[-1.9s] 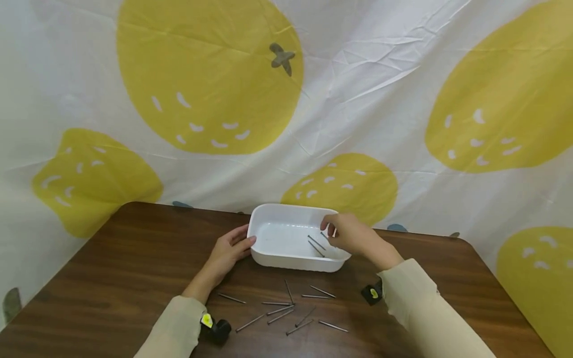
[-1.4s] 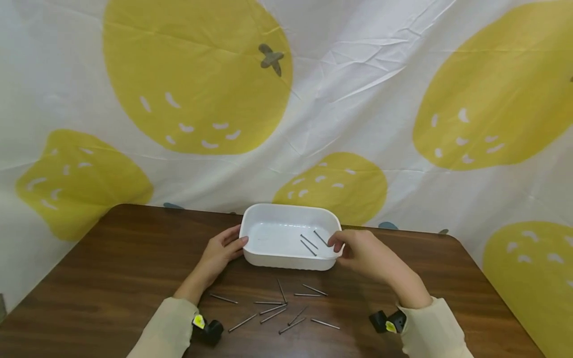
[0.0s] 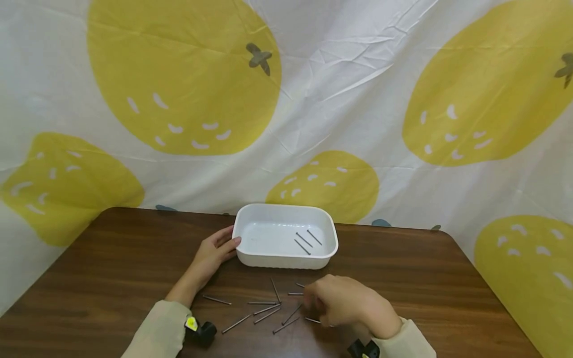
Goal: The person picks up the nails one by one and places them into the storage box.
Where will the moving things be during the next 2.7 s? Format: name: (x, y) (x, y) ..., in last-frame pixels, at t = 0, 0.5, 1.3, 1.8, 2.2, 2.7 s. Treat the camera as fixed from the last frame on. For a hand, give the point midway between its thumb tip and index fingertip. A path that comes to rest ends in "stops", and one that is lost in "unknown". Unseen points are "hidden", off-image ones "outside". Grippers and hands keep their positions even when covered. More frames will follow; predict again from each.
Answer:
steel nail: (313, 320) (313, 320) (311, 314) (311, 305) (312, 298) hidden
right hand: (319, 306) (320, 311) (320, 306) (312, 296) (315, 293) (317, 272)

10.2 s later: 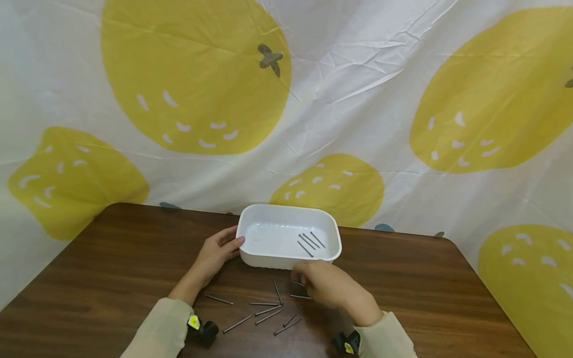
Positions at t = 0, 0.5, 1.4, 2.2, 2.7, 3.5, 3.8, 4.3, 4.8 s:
steel nail: (302, 283) hidden hidden hidden hidden (287, 238) stops
right hand: (306, 276) (305, 272) (300, 236) (292, 230) (288, 233) (290, 228) (296, 233) (311, 255) (313, 270)

